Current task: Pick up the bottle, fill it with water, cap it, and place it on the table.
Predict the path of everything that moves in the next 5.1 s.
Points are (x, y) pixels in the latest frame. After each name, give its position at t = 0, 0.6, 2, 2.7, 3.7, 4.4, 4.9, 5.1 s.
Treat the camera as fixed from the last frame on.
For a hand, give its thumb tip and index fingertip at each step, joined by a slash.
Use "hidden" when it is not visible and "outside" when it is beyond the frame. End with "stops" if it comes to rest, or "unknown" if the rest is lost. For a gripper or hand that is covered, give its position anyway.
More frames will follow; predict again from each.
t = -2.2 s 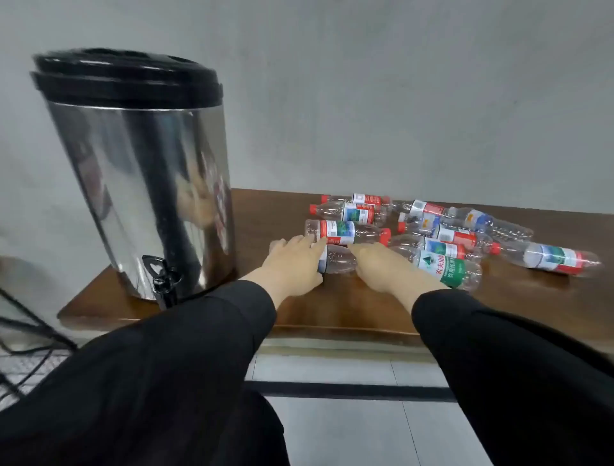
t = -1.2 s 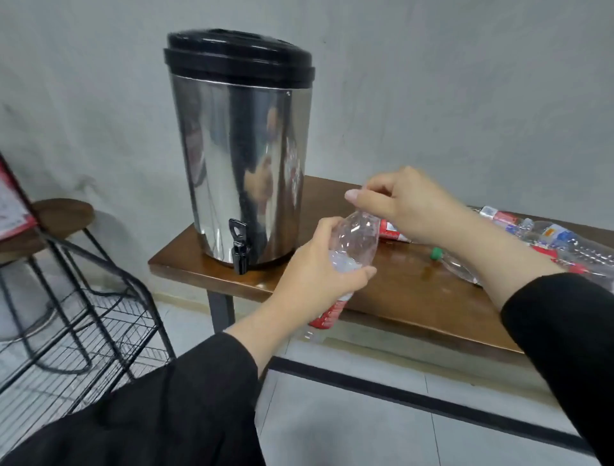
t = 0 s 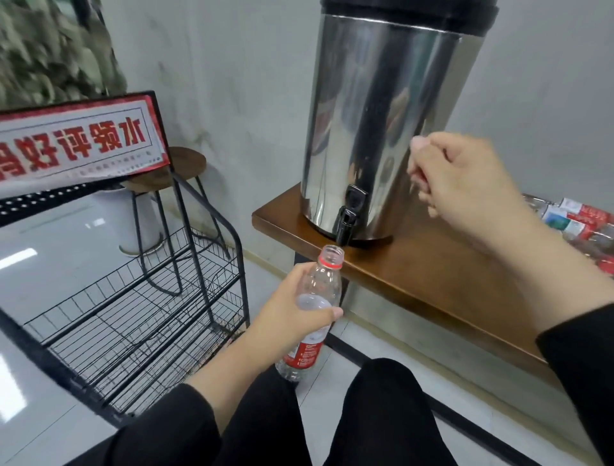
clear plastic bottle with red label: (311, 317) (323, 300) (329, 299) stops
black dispenser tap lever: (356, 198) (356, 195) (345, 229) stops
left hand: (341, 310)/(330, 273) (348, 294)/(334, 265) (353, 293)/(340, 262) (349, 294)/(336, 264) (350, 291)/(331, 261) (350, 294)/(333, 269) (348, 292)/(332, 266) (350, 291)/(331, 265)
right hand: (415, 140)/(408, 178) (335, 201)/(351, 210) (368, 254)/(373, 243) (399, 277)/(402, 251) (382, 263)/(387, 253) stops

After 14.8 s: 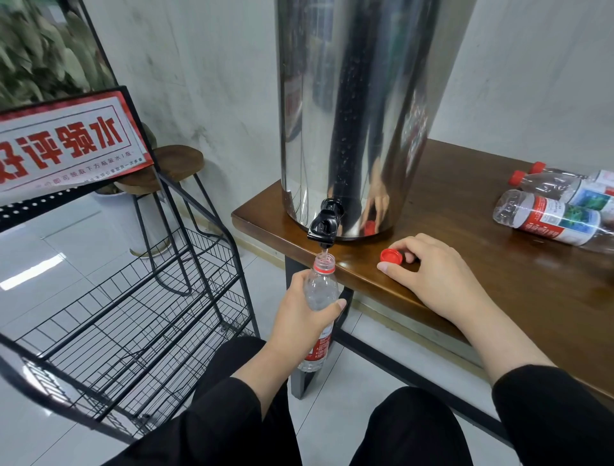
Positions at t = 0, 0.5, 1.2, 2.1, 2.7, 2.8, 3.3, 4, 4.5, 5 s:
clear plastic bottle with red label: (318, 313) (318, 313) (319, 312) (317, 310) (317, 311) (317, 310) (316, 311) (322, 313) (378, 316) (464, 236)
red bottle cap: (391, 257) (391, 256) (405, 252) (385, 203) (344, 240) (343, 239) (361, 185) (442, 230) (475, 187) (589, 79)
black dispenser tap lever: (323, 229) (323, 229) (323, 229) (323, 229) (325, 230) (325, 230) (329, 191) stops
left hand: (344, 299)/(321, 272) (345, 299)/(322, 273) (346, 299)/(322, 272) (344, 299)/(320, 271) (345, 299)/(321, 272) (345, 298)/(322, 273) (350, 297)/(322, 272) (356, 302)/(330, 273) (410, 316)/(390, 273) (523, 228)/(490, 176)
right hand: (378, 263)/(385, 249) (377, 263)/(385, 249) (393, 258)/(397, 245) (344, 197)/(337, 197) (301, 240)/(302, 220) (304, 237)/(310, 230) (322, 175)/(324, 190) (404, 228)/(415, 235) (452, 194)/(451, 187) (545, 97)/(516, 72)

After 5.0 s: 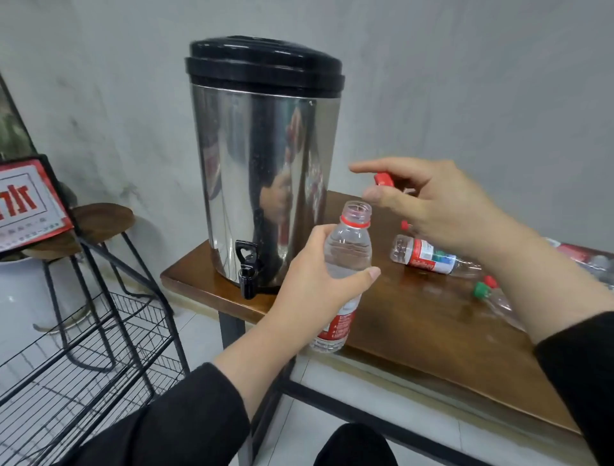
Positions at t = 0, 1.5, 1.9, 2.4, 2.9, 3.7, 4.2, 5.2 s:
clear plastic bottle with red label: (343, 279) (355, 268) (355, 269) (356, 268) (355, 266) (364, 238) (367, 211) (370, 213)
red bottle cap: (384, 181) (364, 207) (364, 209) (369, 206) (370, 206) (378, 189) (381, 169) (381, 169)
green bottle cap: (482, 290) (482, 290) (482, 290) (482, 290) (482, 290) (482, 290) (482, 290) (446, 245)
left hand: (377, 270)/(354, 234) (387, 263)/(358, 228) (388, 273)/(354, 241) (385, 275)/(356, 247) (385, 268)/(354, 241) (379, 272)/(350, 241) (374, 249)/(343, 217) (430, 291)/(414, 263)
right hand: (363, 191)/(349, 173) (370, 193)/(351, 192) (364, 199)/(348, 200) (360, 203)/(352, 205) (359, 202)/(356, 201) (411, 273)/(416, 255) (410, 270)/(414, 258) (433, 253)/(433, 227)

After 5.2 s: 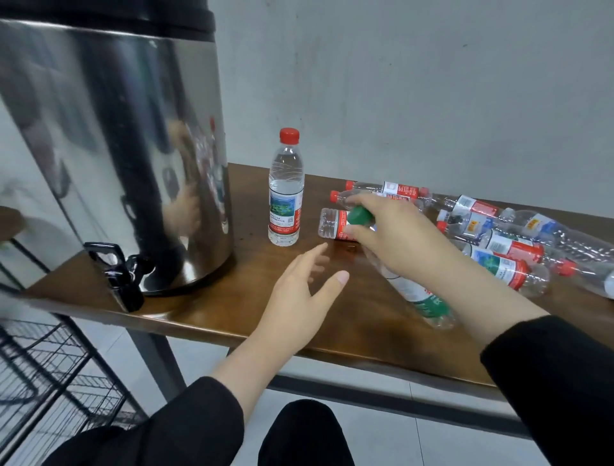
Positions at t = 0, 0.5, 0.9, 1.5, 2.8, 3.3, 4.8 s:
clear plastic bottle with green label: (407, 276) (166, 366) outside outside (93, 398) (98, 395) (116, 392)
green bottle cap: (360, 216) (239, 247) (98, 336) (114, 267) hidden hidden hidden
black dispenser tap lever: (105, 255) (105, 255) (105, 255) (105, 255) (121, 279) (129, 288) (129, 288)
left hand: (344, 269)/(330, 239) (265, 333)/(222, 278) (163, 431)/(149, 363) (167, 433)/(146, 376) (172, 374)/(141, 330) (174, 376)/(141, 334) (177, 374)/(147, 334)
right hand: (345, 226)/(346, 198) (201, 234)/(238, 264) (97, 332)/(102, 345) (128, 239)/(109, 271) (119, 279)/(109, 275) (203, 242)/(188, 254) (225, 256)/(222, 284)

